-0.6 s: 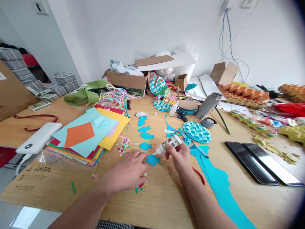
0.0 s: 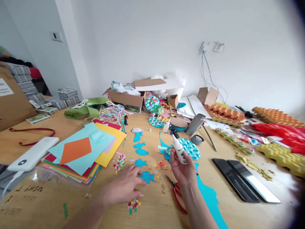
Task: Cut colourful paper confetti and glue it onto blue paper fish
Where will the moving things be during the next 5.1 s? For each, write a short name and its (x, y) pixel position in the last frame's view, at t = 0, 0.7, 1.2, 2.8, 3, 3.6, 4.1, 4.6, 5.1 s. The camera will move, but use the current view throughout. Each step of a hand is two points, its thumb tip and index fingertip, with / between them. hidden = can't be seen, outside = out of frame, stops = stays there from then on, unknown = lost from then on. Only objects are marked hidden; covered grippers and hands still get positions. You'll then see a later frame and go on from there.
small white glue bottle: (179, 149) (162, 134) (155, 135) (158, 144) stops
thin wooden stick: hidden hidden hidden hidden (144, 135) (122, 146) (126, 148) (126, 150) (124, 147)
left hand: (142, 199)/(148, 187) (143, 176)/(146, 173) (137, 159)/(140, 156) (132, 159)/(136, 162) (133, 156)/(136, 158) (132, 150)/(132, 154) (138, 155)/(136, 160) (138, 157)/(138, 162) (136, 154)/(135, 159)
right hand: (182, 152)/(181, 149) (161, 137)/(163, 134) (150, 137)/(153, 135) unknown

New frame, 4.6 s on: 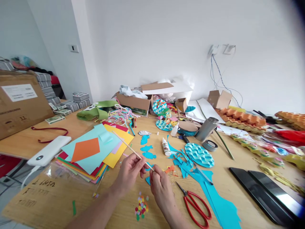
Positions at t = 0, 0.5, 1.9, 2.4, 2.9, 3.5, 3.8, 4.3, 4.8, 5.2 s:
thin wooden stick: (133, 151) (132, 148) (139, 157) (141, 159) (138, 157) (139, 157) (140, 159) (141, 159) (141, 160) (145, 160)
left hand: (146, 159)/(145, 164) (144, 155)/(143, 161) (150, 165)/(148, 169) (155, 170)/(152, 174) (153, 165)/(149, 170) (149, 161)/(147, 168) (148, 162)/(146, 168) (149, 162)/(147, 170) (149, 162)/(147, 169) (151, 165)/(148, 177)
right hand: (151, 171)/(151, 179) (150, 165)/(146, 175) (153, 184)/(151, 192) unknown

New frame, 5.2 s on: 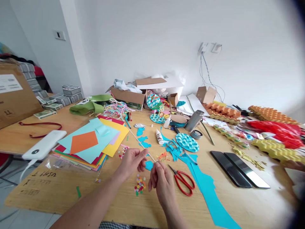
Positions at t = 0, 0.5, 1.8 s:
thin wooden stick: (142, 147) (160, 191) (148, 219)
red-handled scissors: (181, 180) (181, 180) outside
left hand: (149, 150)/(145, 161) (157, 194)/(166, 194) (154, 220)/(156, 223)
right hand: (155, 161)/(155, 176) (174, 181)/(170, 186) outside

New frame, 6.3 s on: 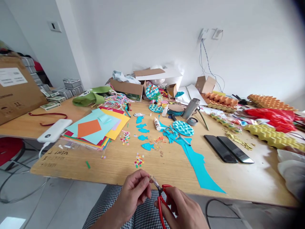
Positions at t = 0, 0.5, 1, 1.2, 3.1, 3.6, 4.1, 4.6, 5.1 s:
thin wooden stick: (149, 179) (148, 179) (146, 179) (146, 179) (145, 181) (146, 186) (135, 187) (134, 189) (134, 191)
red-handled scissors: (162, 196) (160, 198) (159, 200) (160, 201) hidden (170, 200) (171, 202) (171, 204) (171, 205)
left hand: (149, 177)/(151, 183) (148, 175)/(150, 183) (145, 176)/(149, 183) (145, 176)/(149, 184) (144, 179)/(148, 186) (147, 184)/(150, 192) (148, 187)/(151, 195) (148, 189)/(152, 196) (150, 193)/(155, 198)
right hand: (161, 201)/(162, 196) (153, 203)/(161, 206) (150, 206)/(162, 209) (149, 205)/(161, 209) unknown

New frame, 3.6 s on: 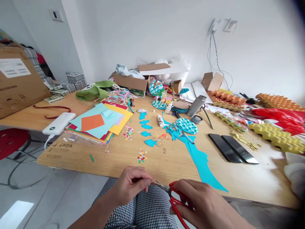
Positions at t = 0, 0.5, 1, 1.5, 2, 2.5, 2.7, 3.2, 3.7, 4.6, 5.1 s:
thin wooden stick: (150, 181) (139, 182) (138, 183) (138, 186) (138, 186) (137, 187) (136, 187) (131, 188) (128, 185) (132, 186) (131, 187)
red-handled scissors: (173, 195) (174, 198) (175, 199) (175, 200) (175, 202) (175, 203) (175, 205) (176, 208) (176, 203) stops
left hand: (151, 180)/(154, 187) (152, 182)/(154, 190) (152, 184)/(156, 191) (154, 188)/(159, 193) (155, 189)/(158, 196) (155, 191)/(158, 199) (155, 191)/(157, 201) (154, 191)/(156, 199) (153, 187)/(154, 197) stops
right hand: (174, 201)/(177, 204) (176, 202)/(179, 207) (178, 206)/(179, 208) (179, 206)/(181, 211) (179, 204)/(180, 209) (179, 206)/(181, 212) (182, 212)/(185, 221) (181, 219)/(190, 225) (175, 212)/(184, 216) (176, 206)/(176, 206) (176, 207)/(181, 216)

